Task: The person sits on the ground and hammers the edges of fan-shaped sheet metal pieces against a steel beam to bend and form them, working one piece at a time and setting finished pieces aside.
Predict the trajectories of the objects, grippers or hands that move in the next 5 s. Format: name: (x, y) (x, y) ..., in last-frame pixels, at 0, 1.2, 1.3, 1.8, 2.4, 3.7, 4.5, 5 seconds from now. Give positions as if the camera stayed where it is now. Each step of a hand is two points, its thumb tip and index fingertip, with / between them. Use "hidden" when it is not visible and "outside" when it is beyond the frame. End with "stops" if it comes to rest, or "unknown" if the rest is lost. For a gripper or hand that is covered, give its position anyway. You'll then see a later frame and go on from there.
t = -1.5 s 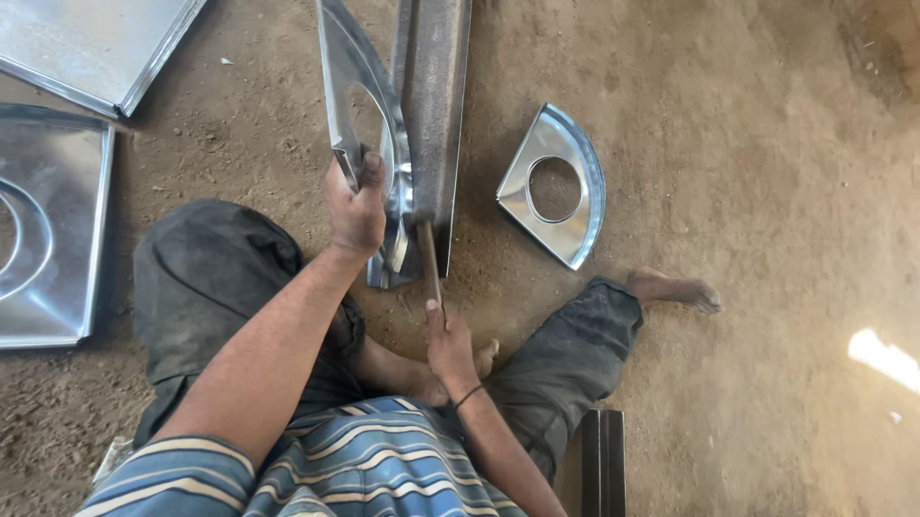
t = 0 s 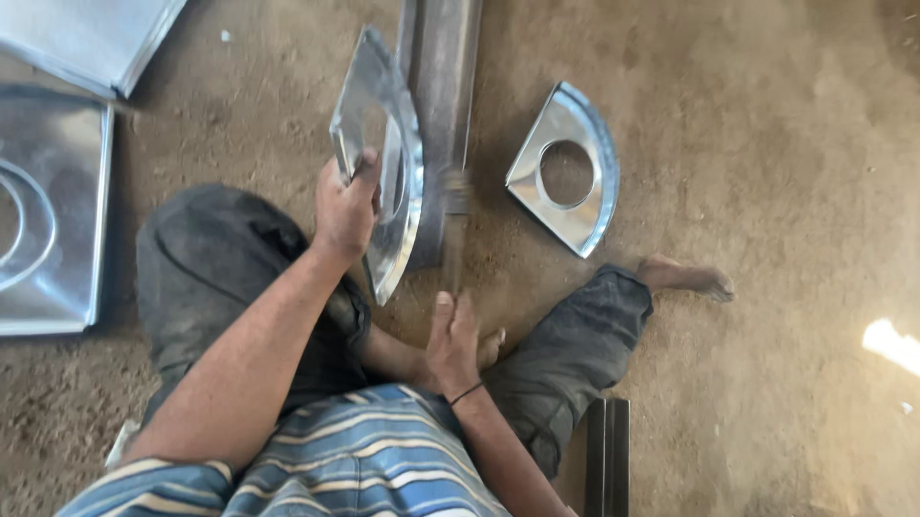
wooden-handled metal hammer: (454, 237) (466, 226) (450, 229) (453, 219) (440, 216) (443, 207) (429, 218) (435, 225)
fan-shaped sheet metal piece with round hole: (379, 161) (381, 207) (382, 211) (375, 223) (362, 227) (337, 249) (340, 266) (350, 267)
left hand: (376, 137)/(375, 172) (386, 158)/(381, 198) (388, 157)/(380, 190) (392, 165)/(379, 196) (383, 157)/(375, 195) (366, 174)/(363, 218) (370, 193)/(362, 236) (371, 191)/(373, 230)
right hand: (448, 291)/(459, 284) (456, 279)/(445, 296) (444, 284)/(442, 290) (449, 275)/(435, 287) (435, 265)/(428, 285) (434, 259)/(428, 278) (429, 271)/(424, 292) (432, 273)/(433, 280)

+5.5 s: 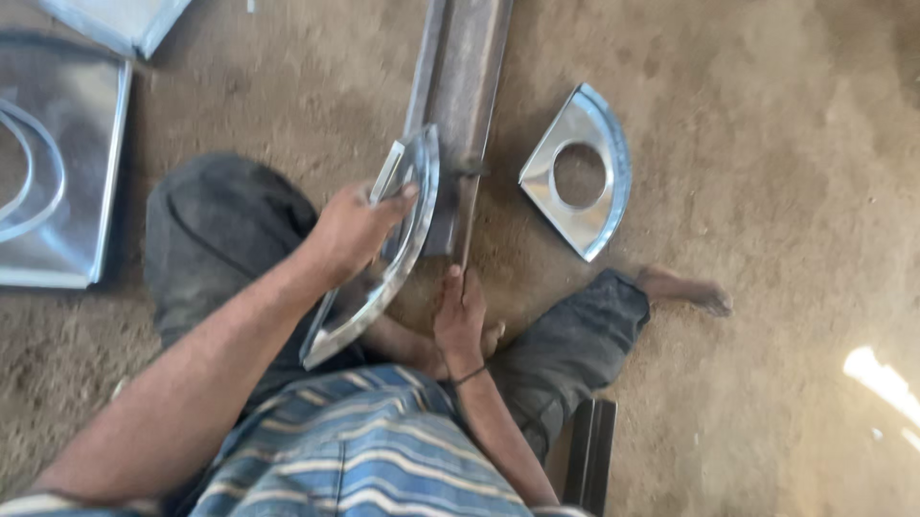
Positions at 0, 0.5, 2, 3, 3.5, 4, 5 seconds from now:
wooden-handled metal hammer: (464, 215) (448, 224) (449, 233) (443, 244) (455, 248) (459, 252) (444, 268)
fan-shaped sheet metal piece with round hole: (379, 244) (376, 244) (405, 191) (402, 156) (394, 143) (388, 135) (381, 111)
left hand: (415, 189)/(397, 223) (421, 181)/(404, 213) (422, 174)/(407, 193) (399, 170)/(397, 185) (398, 162)/(393, 172) (394, 158)/(391, 165) (391, 142)/(388, 140)
right hand: (455, 264)/(446, 284) (446, 271)/(436, 292) (445, 284)/(443, 292) (443, 295)/(437, 314) (449, 298)/(448, 306) (454, 300)/(444, 318) (449, 323)/(447, 335)

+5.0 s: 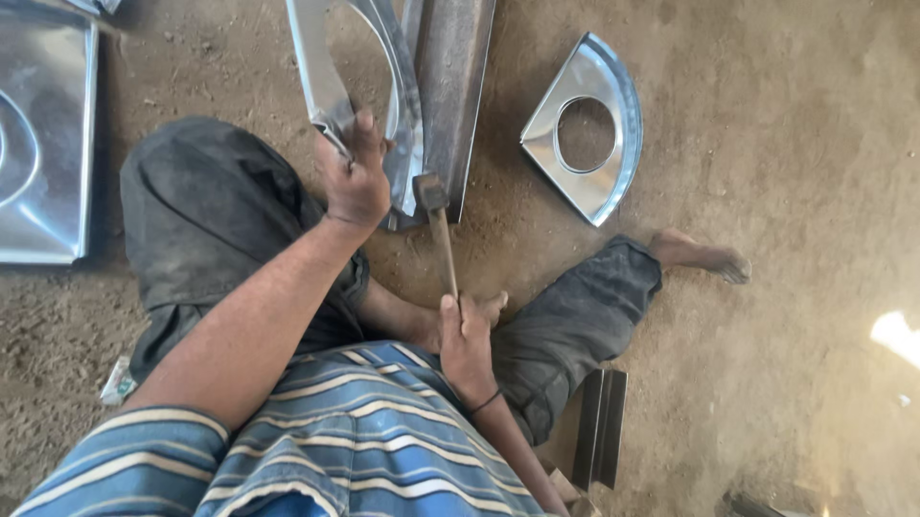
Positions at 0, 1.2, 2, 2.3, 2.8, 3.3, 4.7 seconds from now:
wooden-handled metal hammer: (441, 241) (444, 299) (455, 290) (453, 283) (439, 285) (422, 277) (422, 283)
fan-shaped sheet metal piece with round hole: (362, 72) (334, 69) (582, 138) stops
fan-shaped sheet metal piece with round hole: (34, 139) (34, 139) (34, 139) (34, 139) outside outside outside
left hand: (369, 102)/(369, 102) (274, 99)/(292, 96) (592, 150)/(563, 150) (576, 159)/(544, 189) (140, 75)/(135, 83) (16, 240)/outside (268, 97)/(196, 6)
right hand: (448, 297)/(447, 310) (456, 336)/(455, 348) (454, 320)/(449, 328) (453, 318)/(447, 327) (443, 319)/(442, 323) (420, 306)/(422, 300) (429, 319)/(437, 318)

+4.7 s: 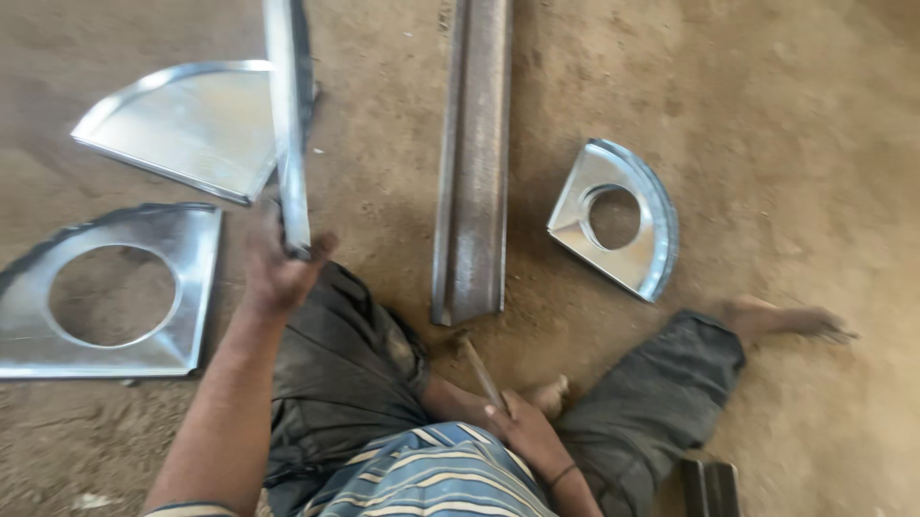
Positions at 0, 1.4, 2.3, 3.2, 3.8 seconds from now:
wooden-handled metal hammer: (482, 373) (490, 320) (512, 287) (488, 300) (496, 296)
fan-shaped sheet metal piece with round hole: (290, 115) (412, 199) (415, 220) (424, 225) (427, 236)
left hand: (344, 238)/(303, 194) (414, 196)/(413, 194) (406, 205)/(412, 212) (416, 210)/(425, 219) (417, 213)/(418, 238)
right hand: (491, 409)/(500, 408) (490, 357)/(491, 368) (508, 336)/(500, 351) (490, 339)/(491, 356) (497, 333)/(500, 332)

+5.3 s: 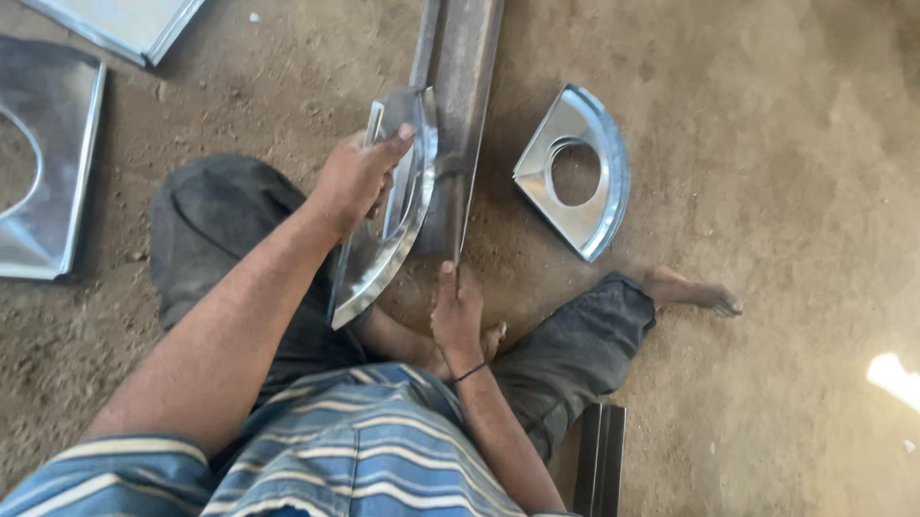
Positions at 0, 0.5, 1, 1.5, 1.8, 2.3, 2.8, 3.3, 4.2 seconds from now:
fan-shaped sheet metal piece with round hole: (385, 208) (382, 206) (371, 218) (366, 228) (354, 236) (348, 248) (342, 252) (337, 253) (345, 262)
left hand: (405, 131)/(389, 164) (408, 125)/(389, 156) (399, 138)/(381, 172) (391, 151)/(374, 183) (376, 158)/(365, 191) (379, 165)/(366, 204) (382, 173)/(367, 204) (385, 175)/(363, 205) (395, 178)/(375, 214)
right hand: (445, 269)/(438, 290) (457, 263)/(458, 256) (444, 265)/(436, 277) (447, 262)/(451, 269) (452, 268)/(447, 275) (440, 271)/(433, 287) (440, 267)/(441, 265) (441, 260)/(433, 275) (446, 265)/(436, 284)

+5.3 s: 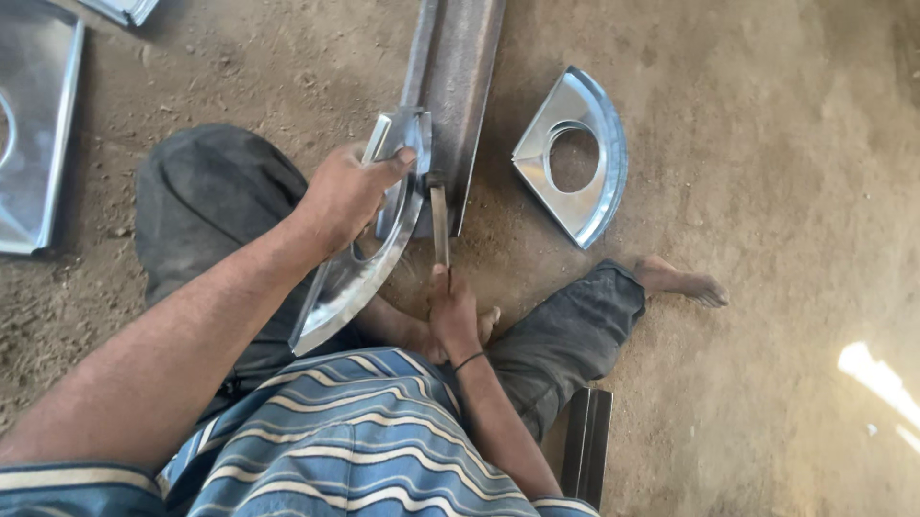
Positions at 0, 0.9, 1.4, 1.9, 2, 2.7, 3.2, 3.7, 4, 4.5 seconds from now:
wooden-handled metal hammer: (438, 224) (447, 215) (456, 212) (438, 223) (448, 214) (454, 223) (436, 234) (448, 239) (447, 237) (435, 238)
fan-shaped sheet metal piece with round hole: (369, 233) (381, 208) (388, 195) (390, 181) (391, 179) (394, 156) (392, 143) (387, 137) (385, 133) (386, 116)
left hand: (408, 154)/(395, 187) (409, 142)/(394, 171) (403, 134)/(387, 166) (402, 130)/(385, 164) (404, 131)/(389, 163) (398, 131)/(386, 165) (385, 130)/(382, 147) (383, 125)/(380, 138) (379, 120)/(376, 131) (381, 108)/(377, 119)
right hand: (439, 270)/(435, 287) (441, 266)/(436, 274) (451, 262)/(441, 281) (439, 266)/(433, 280) (444, 267)/(434, 282) (449, 272)/(439, 288) (436, 281)/(433, 298) (446, 290)/(440, 299) (442, 288)/(439, 306) (433, 289)/(435, 304)

